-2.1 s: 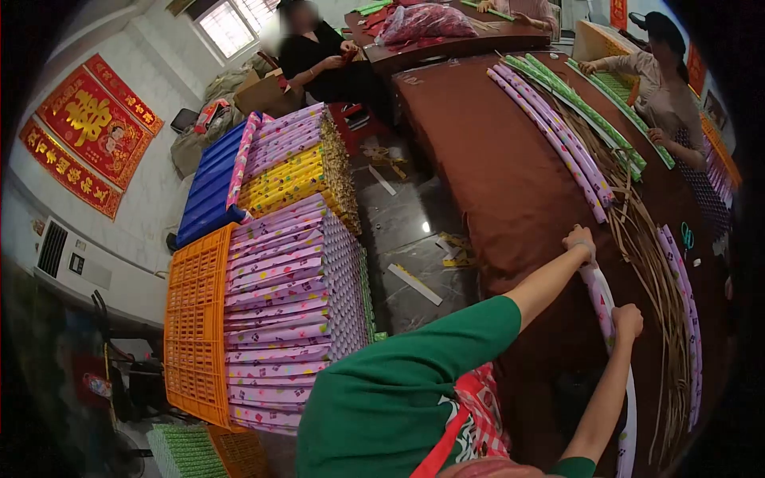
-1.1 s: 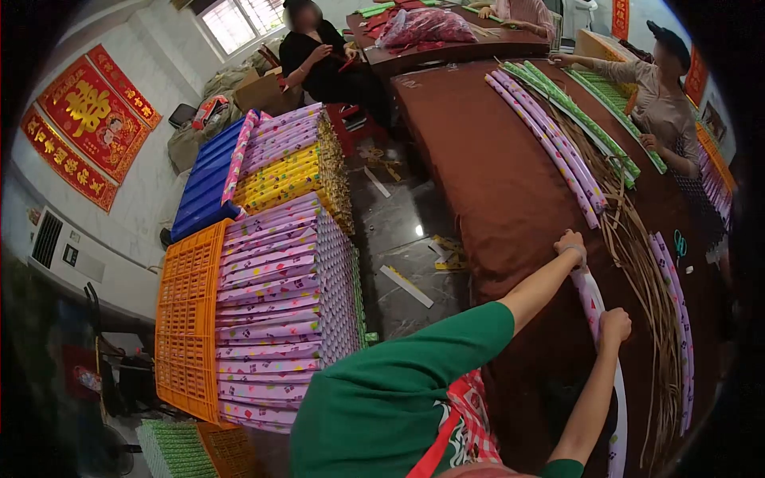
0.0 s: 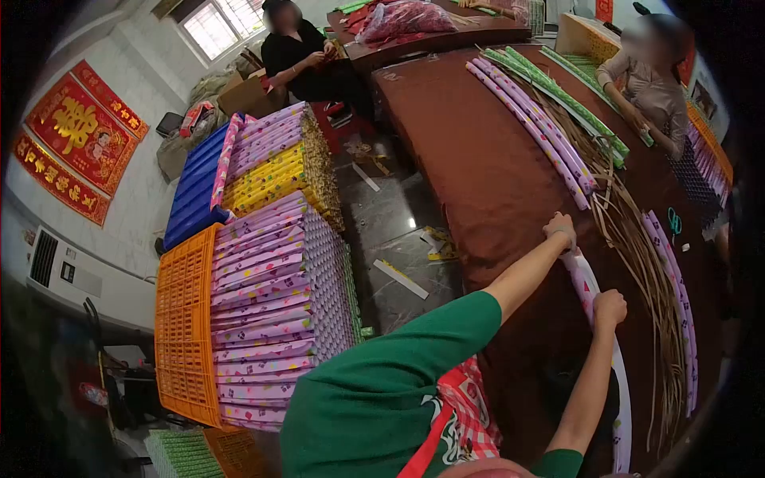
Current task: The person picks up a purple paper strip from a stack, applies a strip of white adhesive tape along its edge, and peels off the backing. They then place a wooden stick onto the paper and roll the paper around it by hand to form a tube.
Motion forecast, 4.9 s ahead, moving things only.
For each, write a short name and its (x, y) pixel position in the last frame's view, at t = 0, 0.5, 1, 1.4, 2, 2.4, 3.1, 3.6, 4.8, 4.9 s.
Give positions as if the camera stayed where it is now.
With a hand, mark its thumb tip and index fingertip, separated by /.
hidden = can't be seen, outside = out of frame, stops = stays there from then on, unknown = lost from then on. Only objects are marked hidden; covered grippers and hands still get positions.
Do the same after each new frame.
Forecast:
purple patterned paper roll: (610, 339) (609, 339) (609, 338) (610, 340) (611, 357) (611, 361) stops

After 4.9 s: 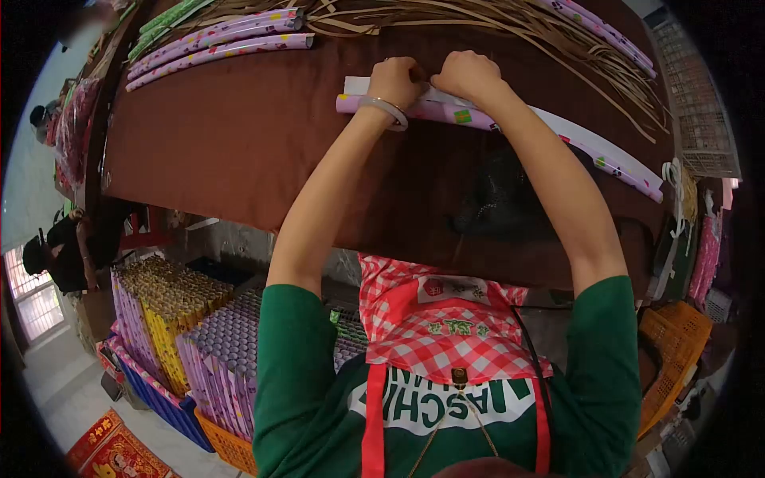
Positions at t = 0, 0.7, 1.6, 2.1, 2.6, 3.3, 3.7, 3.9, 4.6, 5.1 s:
white tape roll: hidden (510, 105) (608, 148) (601, 145) (598, 142) (594, 138) stops
left hand: (423, 86)/(421, 78) (423, 86)/(419, 79) (415, 87)/(409, 78) (413, 88)/(414, 75) (413, 87)/(416, 75) (413, 87)/(415, 75) (414, 83)/(454, 69) (416, 85)/(459, 86) (475, 92)/(491, 95) (487, 105)/(519, 108)
right hand: (439, 81)/(452, 72) (477, 76)/(510, 111) (593, 136)/(597, 147) (591, 137)/(600, 143) (587, 132)/(600, 145) stops

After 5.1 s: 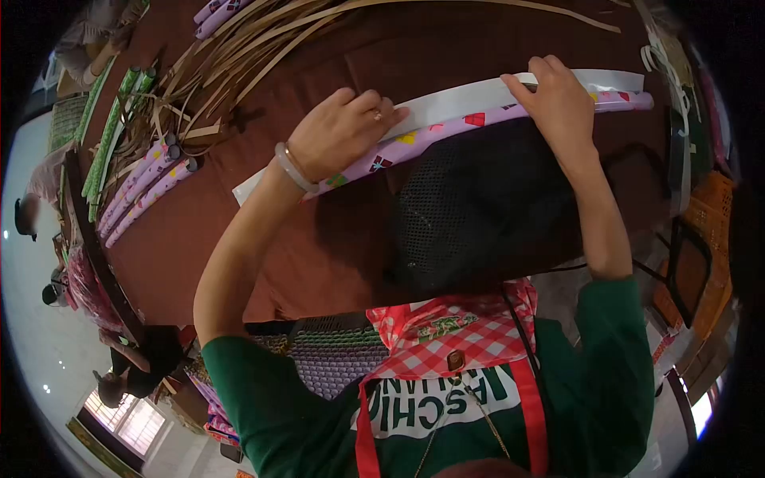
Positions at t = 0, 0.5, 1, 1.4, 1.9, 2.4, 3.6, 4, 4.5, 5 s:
purple patterned paper roll: (440, 123) (432, 129) (460, 119) (475, 112) (482, 114) (482, 112) (477, 118) (472, 120) (541, 106) (533, 103)
white tape roll: (527, 79) (518, 86) (511, 83) (578, 78) (630, 81) (617, 79) (606, 79) (597, 81) hidden hidden
left hand: (368, 129)/(406, 107) (294, 168)/(314, 154) (462, 101)/(478, 93) (459, 106)/(481, 100) (457, 106)/(484, 96) (459, 106)/(482, 93) (448, 112)/(476, 97) (478, 101)/(502, 92) (503, 103)/(527, 95) (509, 103)/(521, 88)
right hand: (512, 78)/(536, 77) (500, 92)/(524, 84) (501, 90)/(520, 76) (558, 79)/(574, 80) (612, 75)/(624, 89) (604, 74)/(621, 81) (595, 77)/(611, 79) (587, 80)/(603, 81) (582, 84)/(592, 79) (577, 80)/(587, 74)

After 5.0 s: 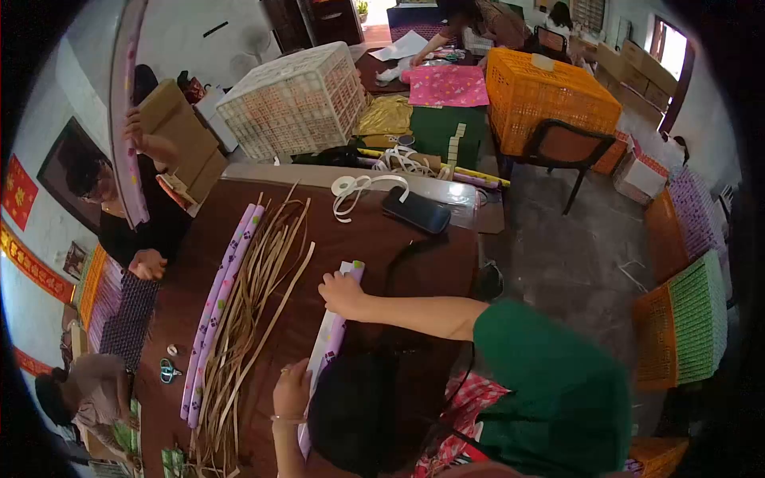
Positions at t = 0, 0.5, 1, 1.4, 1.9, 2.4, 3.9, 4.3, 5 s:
purple patterned paper roll: (324, 353) (300, 418) (290, 425) (290, 432) (298, 431) (306, 395) (314, 354) stops
white tape roll: hidden hidden (325, 293) (321, 303) (324, 301) (325, 316) (340, 257) stops
left hand: (308, 373)/(306, 361) (306, 469)/(294, 465) (311, 445)/(299, 442) (302, 462)/(295, 460) (309, 466)/(294, 464) (299, 382)/(300, 373) (316, 341)/(315, 338) (317, 340)/(318, 334) (316, 349)/(328, 315)
right hand: (332, 304)/(330, 293) (327, 284)/(322, 265) (309, 321)/(307, 292) (318, 317)/(315, 289) (319, 317)/(315, 290) (322, 322)/(325, 309) (336, 270)/(338, 254) (342, 268)/(345, 253) (340, 268)/(344, 254)

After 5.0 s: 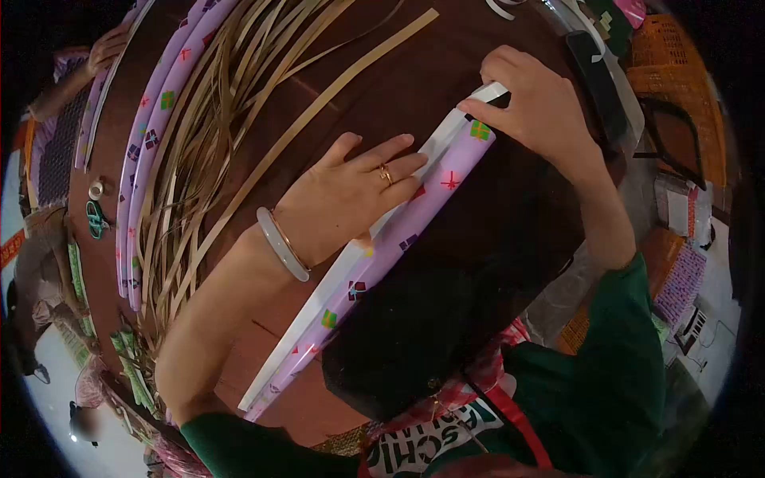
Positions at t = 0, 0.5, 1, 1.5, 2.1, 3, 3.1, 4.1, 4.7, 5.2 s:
purple patterned paper roll: (366, 258) (369, 254) (370, 255) (375, 253) (382, 248) (382, 246) (382, 246) (388, 251) (387, 259) (392, 261)
white tape roll: (491, 92) (491, 93) (491, 94) (504, 94) (497, 88) (482, 84) (481, 82) (505, 90) (511, 93) (516, 93)
left hand: (360, 236)/(412, 183) (359, 232)/(433, 154) (366, 219)/(437, 152) (424, 158)/(445, 135) (453, 122)/(446, 110) (452, 119)/(448, 114) stops
right hand: (475, 101)/(499, 83) (472, 101)/(493, 81) (475, 101)/(492, 79) (491, 112)/(505, 92) (492, 117)/(503, 95) (479, 115)/(482, 110) (478, 115)/(481, 110) (490, 127)/(484, 115) (492, 130)/(482, 115) (490, 130)/(490, 120)

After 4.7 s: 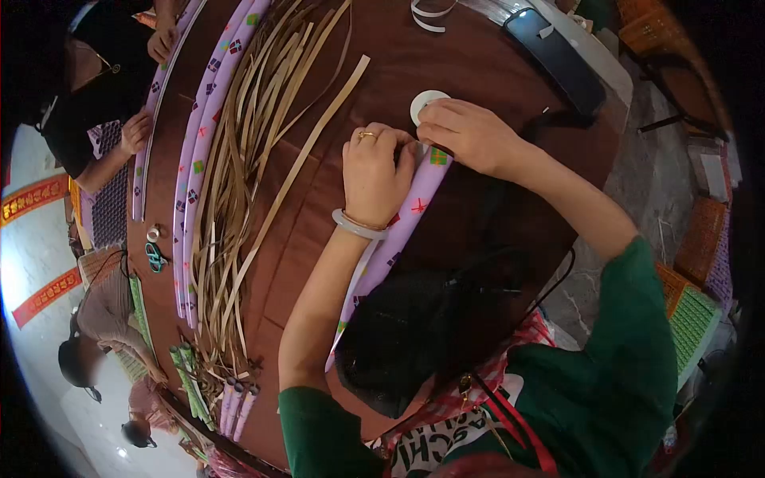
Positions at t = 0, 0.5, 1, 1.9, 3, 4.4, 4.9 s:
purple patterned paper roll: (371, 270) (372, 271) (369, 271) (339, 338) (314, 371) (331, 316) (311, 402)
white tape roll: (430, 110) (432, 109) (435, 110) (464, 54) (454, 56) stops
right hand: (437, 146)/(428, 134) (439, 144)/(432, 137) (443, 144)/(436, 136) (455, 54)/(442, 20) (409, 231)/(378, 232) (484, 77)/(443, 71) (284, 396)/(277, 395)

